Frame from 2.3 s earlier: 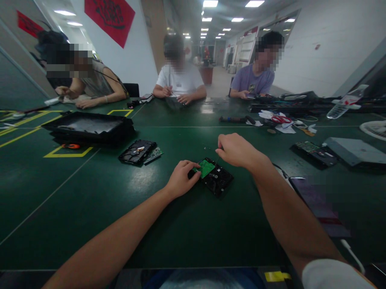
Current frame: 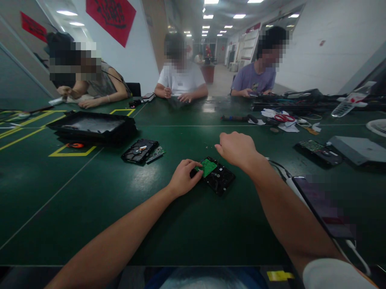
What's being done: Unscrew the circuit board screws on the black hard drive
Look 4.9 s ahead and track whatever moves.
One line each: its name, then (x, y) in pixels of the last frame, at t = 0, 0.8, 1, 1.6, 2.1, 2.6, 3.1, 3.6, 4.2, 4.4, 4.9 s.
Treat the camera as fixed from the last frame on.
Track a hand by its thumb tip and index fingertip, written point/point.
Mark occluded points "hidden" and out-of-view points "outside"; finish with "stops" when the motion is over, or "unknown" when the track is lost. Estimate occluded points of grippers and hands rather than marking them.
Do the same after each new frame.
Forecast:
black hard drive with green circuit board: (217, 175) (217, 175) (217, 175) (216, 174) (209, 167) stops
yellow and black screwdriver: hidden hidden (221, 154) (220, 148) (217, 146) stops
left hand: (201, 171)/(202, 166) (201, 171)/(203, 166) (202, 171)/(203, 165) (222, 195)/(223, 175) (203, 184)/(212, 170) (208, 182)/(212, 169) (186, 156)/(188, 153) (184, 151)/(184, 155) (204, 173)/(204, 166) (207, 181)/(206, 163) (209, 184)/(208, 166)
right hand: (216, 145)/(222, 143) (217, 142)/(224, 144) (219, 144)/(219, 144) (216, 137)/(215, 140) (214, 137)/(213, 139) (213, 133)/(215, 137) (217, 133)/(218, 136) (216, 134)/(215, 136) (215, 134)/(215, 137) (215, 136)/(215, 136) (212, 136)/(213, 139)

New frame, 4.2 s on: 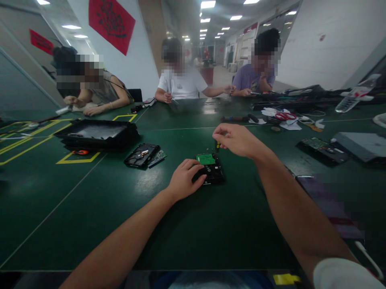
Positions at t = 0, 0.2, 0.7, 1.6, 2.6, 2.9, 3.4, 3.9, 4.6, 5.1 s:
left hand: (205, 175)/(205, 168) (209, 183)/(208, 165) (211, 186)/(209, 168) unknown

